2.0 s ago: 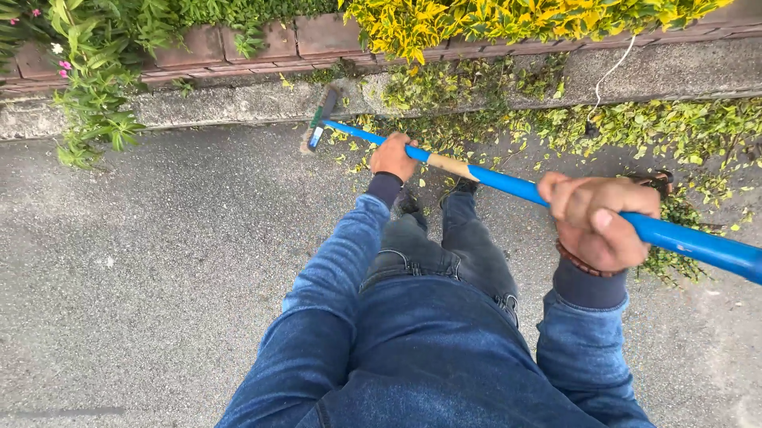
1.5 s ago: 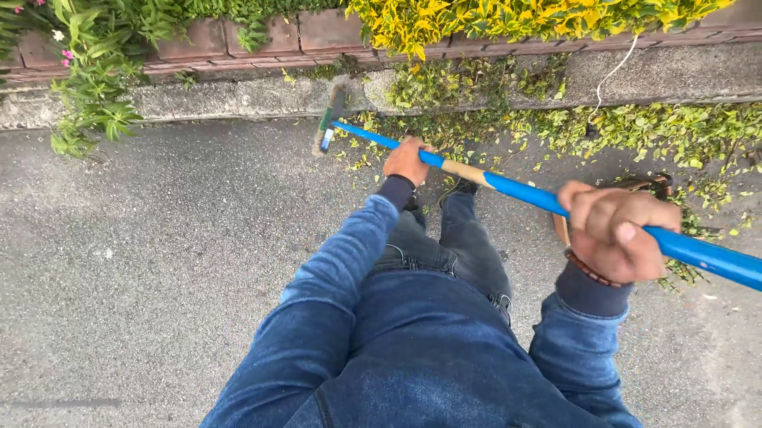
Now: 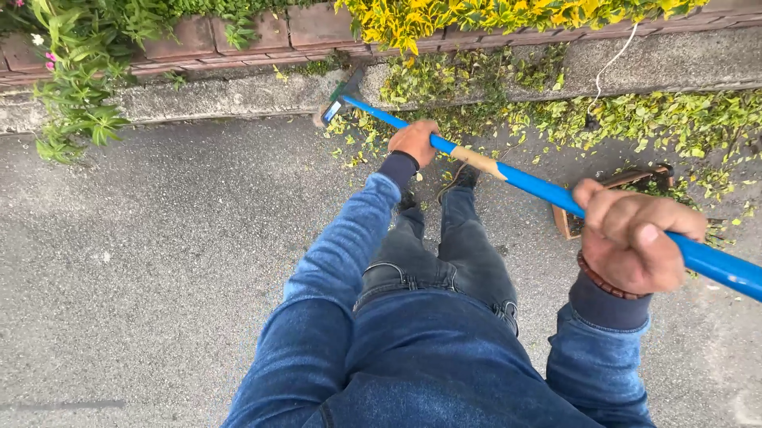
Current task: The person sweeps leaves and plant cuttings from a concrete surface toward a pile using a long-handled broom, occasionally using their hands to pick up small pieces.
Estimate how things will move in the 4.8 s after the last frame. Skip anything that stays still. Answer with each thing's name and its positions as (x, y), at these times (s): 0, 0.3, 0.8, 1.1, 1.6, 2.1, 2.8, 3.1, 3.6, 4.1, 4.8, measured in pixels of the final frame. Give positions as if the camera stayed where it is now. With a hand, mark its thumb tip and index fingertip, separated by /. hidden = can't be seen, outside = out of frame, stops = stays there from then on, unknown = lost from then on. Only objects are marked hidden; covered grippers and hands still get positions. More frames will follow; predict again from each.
broom with long blue handle: (474, 159) (485, 174) (476, 159) (455, 175) (453, 177) (468, 174) (429, 183) (428, 174) (434, 182) (443, 196) (436, 191)
left hand: (430, 146)/(434, 142) (433, 168)/(439, 165) (422, 156)/(425, 153) (415, 172)/(421, 171) (407, 172)/(411, 170) (412, 162)/(414, 159) (400, 175)/(396, 173) (388, 151)/(390, 151) (399, 167)/(405, 174) (417, 184)/(415, 188) (428, 164)/(421, 172)
right hand: (639, 233)/(638, 242) (697, 207)/(689, 227) (677, 182)/(668, 204) (587, 204)/(589, 220) (605, 217)/(601, 232) (657, 224)/(650, 240) (555, 224)/(556, 239) (564, 229)/(562, 243) (552, 240)/(554, 253) (555, 257)/(560, 267) (541, 269)/(552, 281)

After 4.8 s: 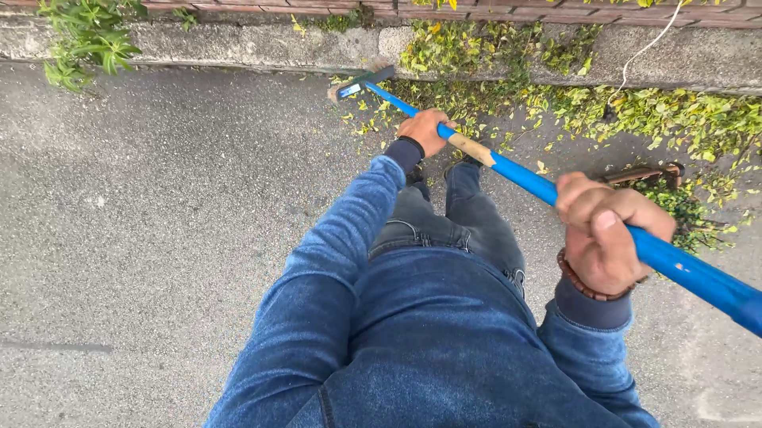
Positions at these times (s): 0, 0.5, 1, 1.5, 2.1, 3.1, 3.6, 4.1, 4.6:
broom with long blue handle: (470, 147) (485, 141) (497, 135) (370, 148) (438, 158) (461, 159) (457, 160) (484, 205) (474, 217)
left hand: (454, 125)/(446, 135) (462, 117)/(446, 131) (468, 109)/(456, 122) (343, 140)/(336, 140) (411, 160)/(415, 153) (448, 158)/(452, 159) (443, 157)/(444, 154) (456, 189)/(458, 187) (445, 201)/(447, 196)
right hand: (600, 215)/(603, 233) (644, 204)/(644, 219) (671, 211)/(666, 224) (502, 178)/(508, 194) (592, 213)/(598, 231) (558, 201)/(556, 229) (562, 212)/(560, 238) (595, 292)/(589, 313) (561, 310)/(556, 331)

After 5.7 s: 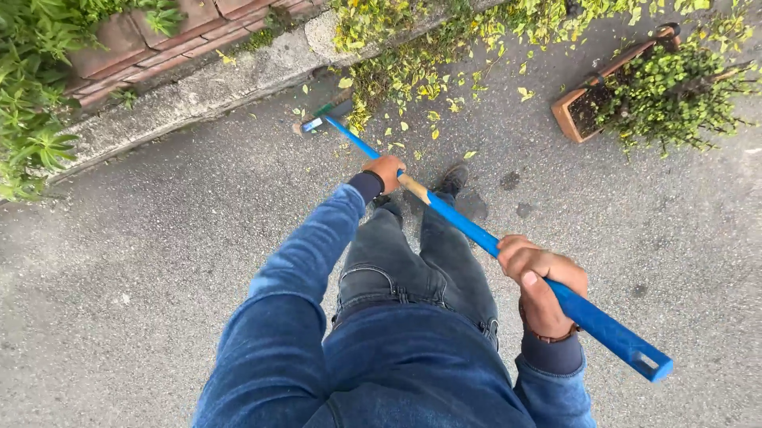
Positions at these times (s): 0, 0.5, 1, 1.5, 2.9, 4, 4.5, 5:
broom with long blue handle: (414, 188) (416, 174) (408, 146) (402, 133) (378, 121) (426, 131) (395, 138) outside
left hand: (397, 179)/(403, 170) (399, 168)/(407, 164) (402, 142)/(403, 143) (403, 138)/(400, 137) (379, 129)/(379, 129) (423, 130)/(425, 127) (374, 150)/(378, 148) (559, 45)/(567, 40)
right hand: (526, 271)/(523, 292) (544, 267)/(545, 286) (546, 205)/(556, 223) (545, 156)/(560, 174) (537, 108)/(536, 132) (530, 171)/(525, 204) (528, 129)/(540, 142) outside

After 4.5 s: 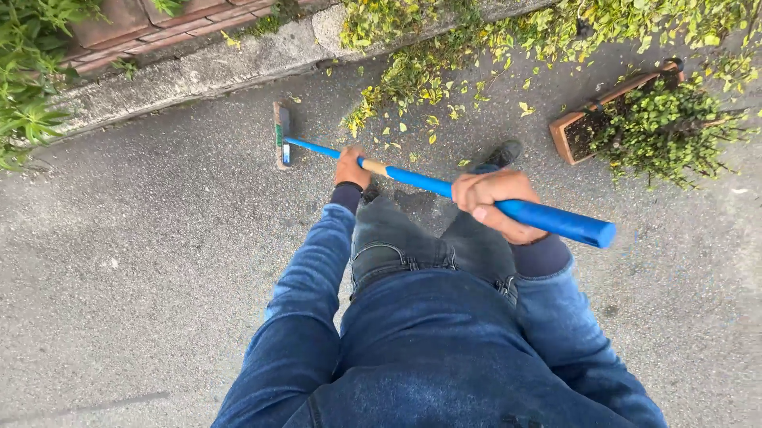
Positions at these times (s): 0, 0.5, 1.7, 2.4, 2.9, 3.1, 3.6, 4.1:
broom with long blue handle: (375, 168) (620, 65) (596, 129) (566, 203) (448, 234) (536, 188) (544, 211) (615, 182)
left hand: (362, 163)/(365, 162) (552, 85)/(561, 82) (531, 130)/(536, 120) (531, 168)/(534, 174) (414, 213)/(413, 210) (497, 162)/(496, 158) (479, 199)/(482, 191) (558, 144)/(562, 147)
right hand: (473, 213)/(488, 220) outside outside outside/(751, 363) (590, 289)/(601, 302) (729, 273)/(729, 293) outside outside

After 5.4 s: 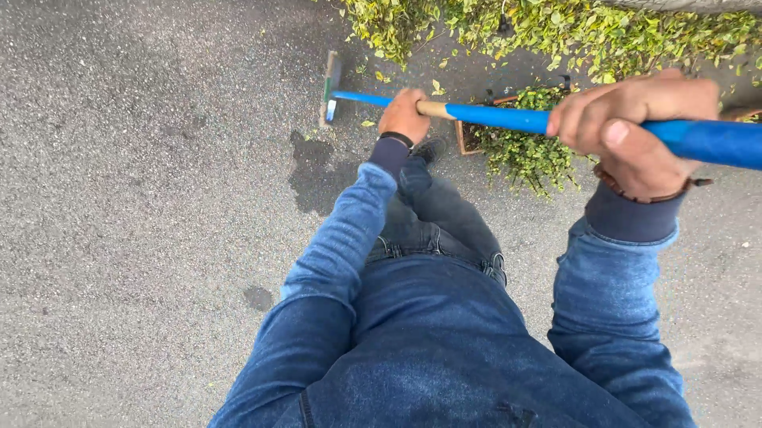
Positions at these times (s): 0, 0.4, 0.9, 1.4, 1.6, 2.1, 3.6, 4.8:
broom with long blue handle: (433, 109) (345, 188) (523, 122) (436, 162) (545, 114) (429, 170) (572, 124) outside
left hand: (421, 114)/(426, 104) (343, 186)/(346, 182) (484, 118)/(494, 115) (409, 158)/(413, 152) (516, 92)/(513, 95) (395, 166)/(395, 160) (514, 122)/(517, 116) outside
right hand: (608, 116)/(616, 154) (399, 203)/(428, 216) (755, 221)/outside (560, 227)/(585, 209) (707, 241)/(751, 220) (573, 209)/(594, 223) outside unknown

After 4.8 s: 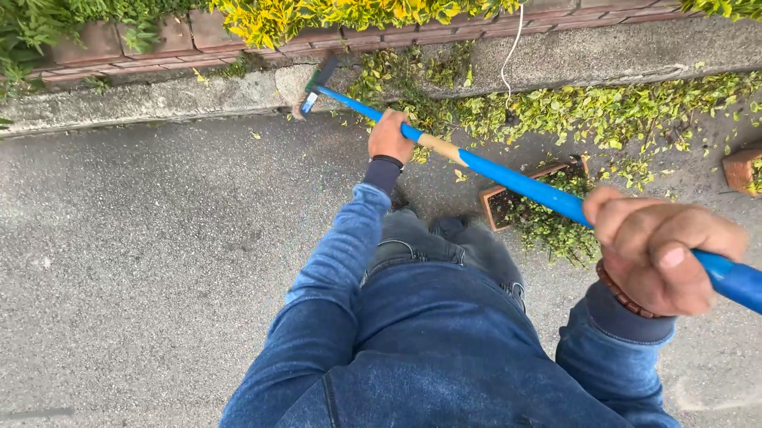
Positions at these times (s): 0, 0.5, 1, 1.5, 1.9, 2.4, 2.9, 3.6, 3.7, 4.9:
broom with long blue handle: (441, 147) (472, 150) (411, 136) (415, 136) (472, 156) (476, 160) (489, 161) (508, 192) (508, 197) (525, 208)
left hand: (401, 134)/(407, 132) (439, 144)/(444, 143) (384, 131)/(386, 130) (383, 128)/(390, 131) (424, 141)/(430, 141) (433, 146)/(435, 146) (450, 143)/(452, 146) (463, 161)/(466, 158) (468, 145)/(462, 143) (493, 135)/(499, 128)
right hand: (665, 256)/(664, 264) (669, 237)/(670, 256) (561, 182)/(557, 197) (569, 185)/(564, 207) (728, 278)/(721, 291) (708, 292)/(703, 298) (728, 308)/(724, 315) (505, 180)/(509, 193) (513, 184)/(517, 197) (536, 174)/(549, 183)

